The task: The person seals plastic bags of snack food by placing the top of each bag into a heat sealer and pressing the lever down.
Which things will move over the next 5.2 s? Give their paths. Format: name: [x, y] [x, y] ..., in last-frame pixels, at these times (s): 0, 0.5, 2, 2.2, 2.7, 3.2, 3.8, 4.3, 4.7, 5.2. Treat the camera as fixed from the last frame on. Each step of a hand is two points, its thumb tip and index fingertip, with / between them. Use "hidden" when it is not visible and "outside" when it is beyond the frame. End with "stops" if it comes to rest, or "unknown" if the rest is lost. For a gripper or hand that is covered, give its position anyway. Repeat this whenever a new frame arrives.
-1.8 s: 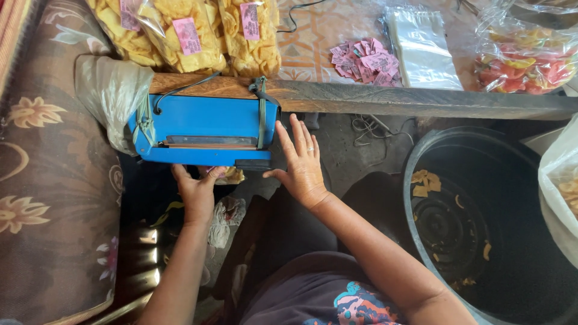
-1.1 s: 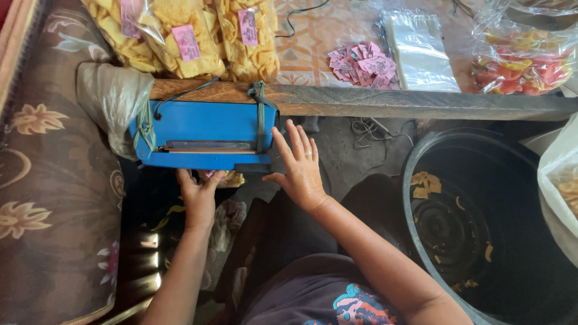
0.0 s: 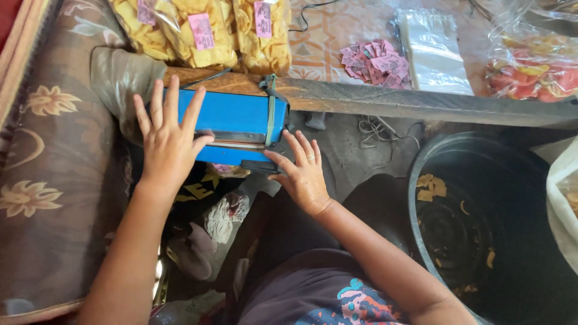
blue heat sealer lever: [219, 156] [215, 184] [158, 201] [158, 201] [191, 190] [188, 190] [182, 193] [175, 194] [171, 198] [183, 184]
small clear bag of chips with pink label: [228, 170] [228, 170] [228, 170] [212, 165] [224, 156] [226, 160] [226, 163] [224, 163] [244, 188] [316, 198]
left hand: [209, 141]/[201, 87] [214, 139]/[210, 87] [120, 213]/[129, 197] [149, 225]/[154, 214] [200, 167]/[195, 152] [214, 168]/[205, 150] [220, 175]/[208, 153] [219, 183]/[205, 155] [251, 201]/[237, 167] [312, 196]/[292, 163]
right hand: [268, 179]/[267, 151] [254, 226]/[254, 196] [226, 144]/[214, 123] [191, 146]/[177, 123] [248, 144]/[233, 134] [243, 144]/[252, 139] [246, 140]/[254, 140] [246, 141]/[255, 139] [254, 151]/[260, 148] [324, 178]/[323, 171]

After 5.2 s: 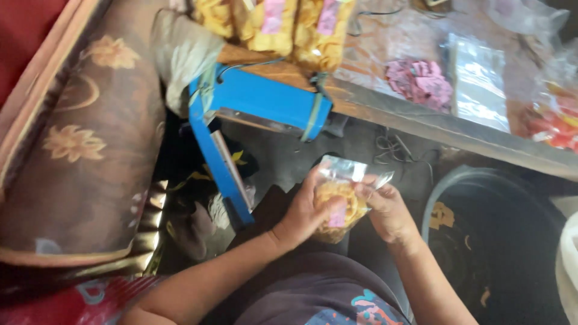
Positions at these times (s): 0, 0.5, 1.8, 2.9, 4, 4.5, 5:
small clear bag of chips with pink label: [341, 204] [332, 217] [385, 233] [572, 254] [572, 254] hidden hidden
large white plastic sack: [569, 262] [569, 262] [569, 262] outside outside outside outside
left hand: [344, 202]/[328, 165] [351, 199]/[348, 192] [408, 231]/[397, 197] [502, 258]/[498, 251] outside [492, 279]/[497, 280] [478, 28]/[485, 22]
right hand: [355, 186]/[354, 179] [372, 208]/[376, 203] [450, 268]/[424, 238] outside outside outside [543, 142]/[546, 144]

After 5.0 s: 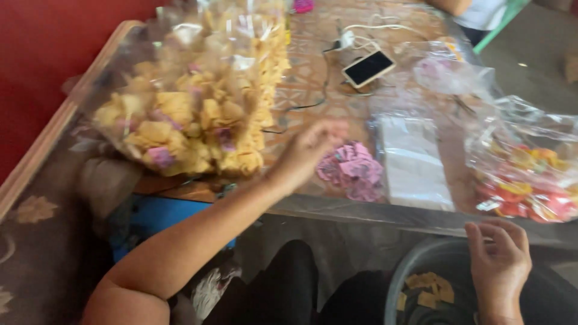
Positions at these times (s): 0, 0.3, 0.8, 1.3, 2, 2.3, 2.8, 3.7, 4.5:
small clear bag of chips with pink label: [158, 140] [158, 140] [158, 140] [154, 137] [288, 248] [304, 272] [294, 272] [273, 294] [273, 288]
left hand: [337, 141]/[346, 133] [278, 235]/[293, 230] [103, 142]/[69, 115] [77, 120]/[79, 112] [193, 243]/[208, 216] [269, 320]/[267, 258] [264, 317]/[263, 254] [235, 286]/[250, 282] [234, 274]/[251, 269]
right hand: [472, 225]/[476, 228] [348, 185]/[349, 185] [176, 148]/[186, 119] [138, 122]/[146, 120] [263, 280]/[266, 273] [293, 289]/[303, 272] [291, 296]/[301, 260] [278, 300]/[268, 276] [293, 300]/[301, 268]

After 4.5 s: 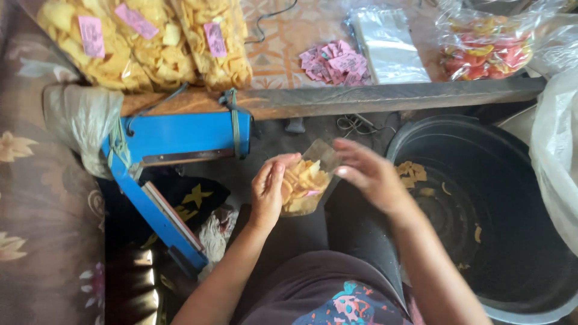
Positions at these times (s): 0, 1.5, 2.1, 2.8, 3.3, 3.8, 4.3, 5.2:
small clear bag of chips with pink label: [305, 183] [323, 217] [316, 225] [308, 219] [317, 217] [311, 220] stops
left hand: [280, 163]/[293, 157] [311, 201]/[323, 204] [301, 215]/[314, 217] [281, 197]/[296, 197] [282, 192]/[292, 191] [278, 188]/[286, 184] [277, 187]/[286, 185] [274, 180]/[282, 180]
right hand: [340, 170]/[339, 144] [334, 166]/[327, 173] [326, 173]/[320, 183] [337, 170]/[333, 178] [348, 171]/[341, 177] [343, 175]/[336, 179] [344, 174]/[336, 180] [342, 170]/[333, 177]

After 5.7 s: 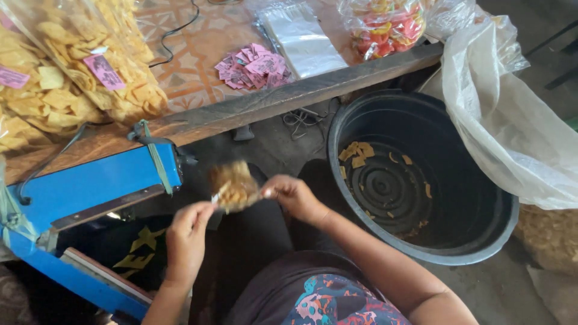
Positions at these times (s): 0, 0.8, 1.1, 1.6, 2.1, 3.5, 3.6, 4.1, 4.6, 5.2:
small clear bag of chips with pink label: [235, 187] [229, 206] [230, 204] [229, 204] [228, 204] [228, 205] [227, 205] [231, 220] [146, 249] [126, 242]
left hand: [209, 210]/[213, 208] [220, 235]/[228, 237] [220, 238]/[228, 237] [220, 239]/[227, 238] [220, 239]/[228, 238] [221, 240]/[227, 238] [222, 240]/[228, 239] [204, 235]/[209, 231] [94, 247]/[90, 245] [73, 224]/[62, 236]
right hand: [265, 193]/[262, 196] [264, 213]/[264, 220] [263, 214]/[264, 222] [264, 214]/[263, 221] [263, 214]/[263, 221] [263, 214]/[264, 223] [263, 214]/[264, 222] [262, 198]/[258, 202] [175, 208]/[176, 202] [147, 194]/[158, 185]

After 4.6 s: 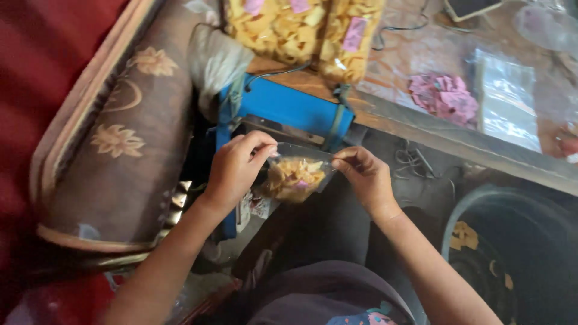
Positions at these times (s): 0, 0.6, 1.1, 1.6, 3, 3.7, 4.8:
blue heat sealer lever: [226, 185] [226, 185] [226, 185] [226, 185] [226, 185] [226, 185] [276, 150]
small clear bag of chips with pink label: [296, 175] [274, 159] [275, 155] [275, 154] [280, 155] [279, 154] [273, 164]
left hand: [276, 148]/[274, 144] [256, 122]/[248, 124] [256, 119]/[248, 120] [256, 119]/[249, 117] [281, 119]/[306, 136] [246, 124]/[304, 136] [245, 123]/[304, 135]
right hand: [331, 161]/[334, 158] [311, 136]/[322, 136] [311, 137]/[322, 137] [312, 136]/[322, 137] [317, 137]/[328, 132] [317, 137]/[326, 136] [314, 182]/[329, 152]

